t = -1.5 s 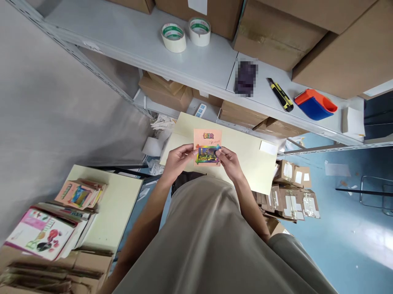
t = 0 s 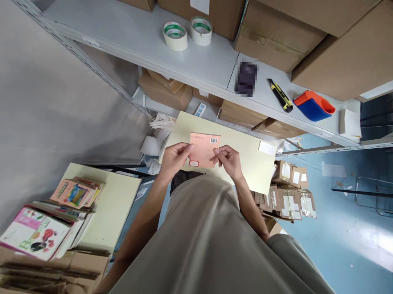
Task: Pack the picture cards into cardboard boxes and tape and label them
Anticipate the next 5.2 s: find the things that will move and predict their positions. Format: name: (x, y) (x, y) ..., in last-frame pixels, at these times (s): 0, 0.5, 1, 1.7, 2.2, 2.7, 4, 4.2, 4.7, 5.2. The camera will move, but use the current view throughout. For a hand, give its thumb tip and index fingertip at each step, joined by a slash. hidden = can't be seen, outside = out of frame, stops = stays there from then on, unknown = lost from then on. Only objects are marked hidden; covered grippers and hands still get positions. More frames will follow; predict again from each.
orange picture card pack: (204, 150) (207, 143) (224, 146) (180, 148) (186, 145) (185, 128) (185, 123) stops
translucent white foam wrap sheet: hidden hidden hidden (213, 159) (213, 159) (213, 159) (193, 153) (200, 149) (234, 156) (222, 160)
left hand: (196, 145)/(192, 153) (203, 149)/(204, 147) (219, 160)/(223, 161) (185, 148)/(190, 152) (179, 144)/(179, 146) (178, 130)/(180, 128) (172, 148)/(174, 149) (172, 146)/(173, 147) (205, 151)/(204, 152) (196, 158)/(190, 148)
right hand: (214, 148)/(216, 154) (211, 149)/(214, 148) (214, 151)/(212, 150) (179, 159)/(178, 162) (192, 147)/(192, 149) (189, 134)/(189, 131) (220, 159)/(221, 161) (226, 155)/(227, 158) (266, 162)/(262, 163) (261, 166)/(259, 166)

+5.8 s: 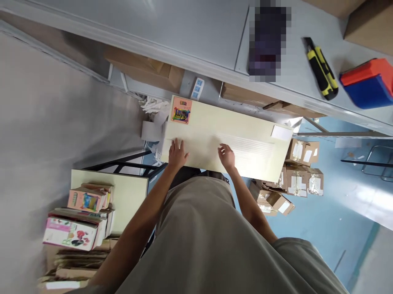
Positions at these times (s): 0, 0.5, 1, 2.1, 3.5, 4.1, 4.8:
orange picture card pack: (181, 111) (181, 111) (181, 111) (185, 109) (249, 152) stops
translucent white foam wrap sheet: (218, 152) (211, 149) (210, 148) (215, 150) (225, 150) (224, 150) (217, 148)
left hand: (190, 153)/(183, 141) (175, 155)/(175, 143) (172, 156)/(177, 149) (180, 107)/(178, 109) (246, 152)/(242, 153) (244, 152)/(242, 153) (247, 154)/(243, 155)
right hand: (220, 148)/(219, 144) (191, 130)/(193, 128) (192, 129)/(193, 128) (211, 151)/(213, 158) (269, 161)/(268, 160) (253, 161)/(251, 163) (246, 162)/(243, 162)

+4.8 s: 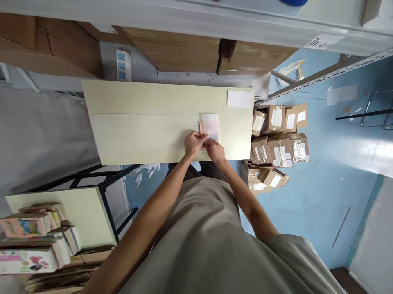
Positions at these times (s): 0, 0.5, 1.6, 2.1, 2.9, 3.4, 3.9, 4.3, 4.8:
orange picture card pack: (209, 131) (208, 133) (202, 132) (191, 136) (191, 133) (187, 135) stops
translucent white foam wrap sheet: (157, 137) (155, 136) (145, 134) (139, 135) (141, 136) (129, 141) stops
yellow and black utility knife: outside outside outside outside outside outside outside outside (193, 97)
left hand: (206, 136)/(202, 138) (203, 135)/(200, 138) (205, 141)/(204, 138) (193, 147)/(194, 149) (191, 148)/(192, 154) (190, 141)/(193, 144) (171, 23)/(182, 30) outside (169, 128)/(172, 125)
right hand: (207, 146)/(205, 146) (215, 126)/(215, 128) (205, 130)/(196, 125) (192, 121)/(190, 120) (194, 117)/(195, 116) (195, 113)/(194, 111) (185, 4)/outside outside (198, 110)/(196, 91)

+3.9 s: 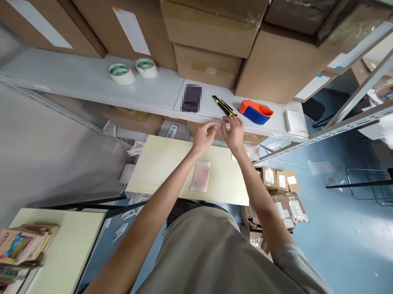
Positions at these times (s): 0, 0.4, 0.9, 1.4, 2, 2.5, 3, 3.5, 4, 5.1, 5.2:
yellow and black utility knife: (225, 106) (221, 105) (216, 148) (207, 177) (198, 169) (196, 167) (195, 173) (192, 188) (198, 191) (221, 103) (221, 103)
left hand: (218, 125)/(220, 126) (221, 113)/(220, 115) (191, 167)/(194, 166) (193, 179)/(196, 178) (186, 173)/(195, 165) (186, 172)/(195, 165) (187, 172)/(195, 166) (188, 174)/(195, 165) (188, 175)/(194, 166) (211, 138)/(216, 126) (207, 145)/(211, 136)
right hand: (222, 121)/(220, 119) (224, 111)/(223, 106) (217, 155)/(218, 146) (204, 181)/(208, 176) (197, 172)/(200, 165) (195, 173)/(197, 164) (196, 180)/(196, 170) (194, 195)/(193, 186) (200, 196)/(198, 189) (223, 109)/(224, 105) (220, 114)/(220, 110)

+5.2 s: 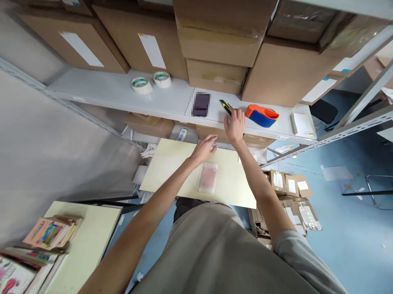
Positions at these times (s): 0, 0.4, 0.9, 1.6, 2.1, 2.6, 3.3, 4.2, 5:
orange picture card pack: (209, 177) (210, 177) (214, 175) (215, 164) (212, 168) (212, 169) (213, 170) (212, 173) (179, 172)
left hand: (215, 147)/(218, 139) (203, 187)/(203, 185) (210, 189)/(212, 185) (210, 169)/(204, 178) (212, 175)/(212, 176) (209, 176)/(205, 165) (204, 171)/(200, 163) (202, 177)/(203, 168) (178, 176)/(180, 168)
right hand: (227, 119)/(227, 114) (216, 179)/(217, 176) (212, 180)/(213, 180) (218, 170)/(214, 169) (212, 172)/(211, 168) unknown

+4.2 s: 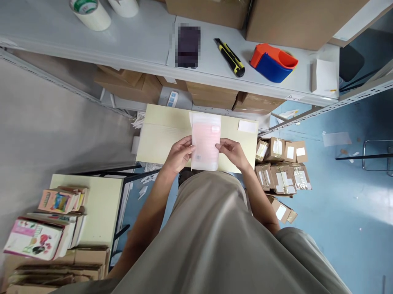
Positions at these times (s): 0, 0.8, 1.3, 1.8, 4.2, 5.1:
orange picture card pack: (206, 142) (176, 144) (155, 136) (155, 122) (158, 125) (158, 125)
left hand: (196, 147)/(197, 136) (168, 147)/(170, 137) (147, 139)/(151, 138) unknown
right hand: (216, 145)/(214, 142) (181, 142)/(186, 145) (157, 137)/(160, 137) (152, 126)/(159, 125) outside (132, 246)/(142, 232)

